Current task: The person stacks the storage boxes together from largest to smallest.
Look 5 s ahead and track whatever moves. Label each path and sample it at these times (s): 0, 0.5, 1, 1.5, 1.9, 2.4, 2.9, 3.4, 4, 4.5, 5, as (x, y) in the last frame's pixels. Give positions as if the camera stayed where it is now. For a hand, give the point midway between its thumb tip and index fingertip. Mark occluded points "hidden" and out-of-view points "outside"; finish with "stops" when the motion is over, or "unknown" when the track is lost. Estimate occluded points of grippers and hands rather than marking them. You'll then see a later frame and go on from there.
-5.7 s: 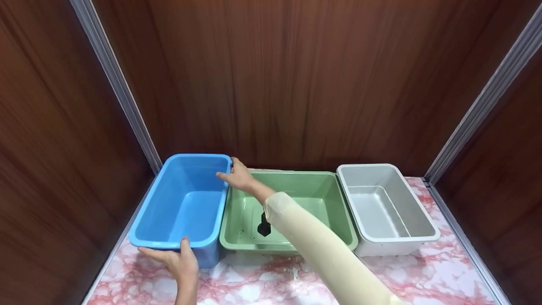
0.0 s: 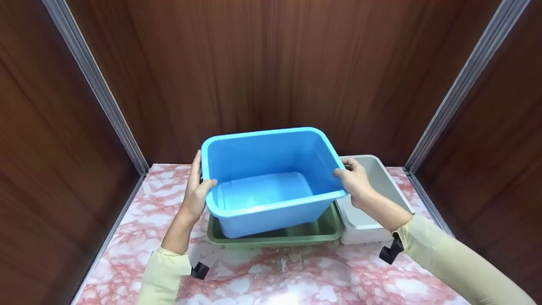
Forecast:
blue plastic storage box: (271, 180) (277, 182) (278, 186) (277, 186) (277, 185) (276, 186) (275, 186) (275, 187) (275, 188) stops
left hand: (211, 161) (218, 160) (224, 161) (225, 164) (225, 164) (225, 167) (225, 168) (226, 170) (226, 173) stops
right hand: (339, 167) (347, 175) (347, 172) (345, 172) (342, 169) (340, 171) (338, 171) (338, 173) (335, 175) stops

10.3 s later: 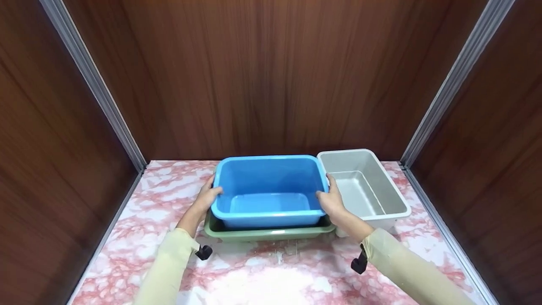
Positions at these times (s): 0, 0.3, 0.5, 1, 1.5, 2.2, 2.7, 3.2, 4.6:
right hand: (327, 180) (326, 180) (327, 180) (329, 181) (329, 181) (337, 195) (344, 214) stops

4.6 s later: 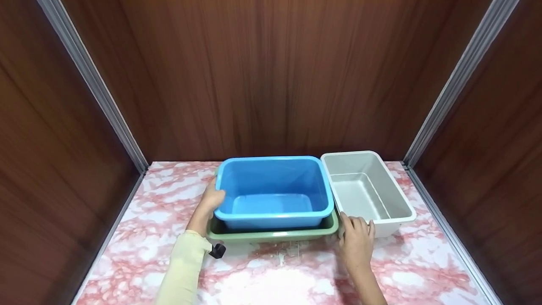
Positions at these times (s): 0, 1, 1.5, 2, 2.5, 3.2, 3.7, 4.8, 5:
right hand: (346, 220) (346, 222) (347, 221) (347, 222) (348, 224) (348, 227) stops

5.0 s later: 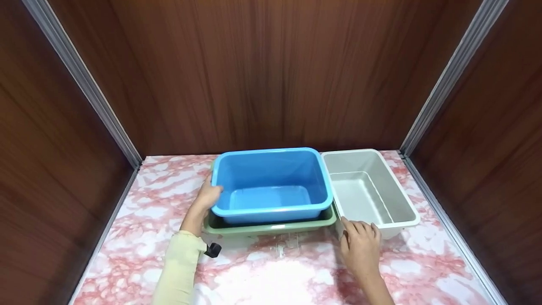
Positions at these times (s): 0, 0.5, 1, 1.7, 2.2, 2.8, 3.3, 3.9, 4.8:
left hand: (222, 176) (222, 176) (223, 177) (222, 177) (224, 180) (222, 173) (284, 175) (349, 172) (355, 154)
right hand: (348, 222) (348, 223) (361, 220) (395, 220) stops

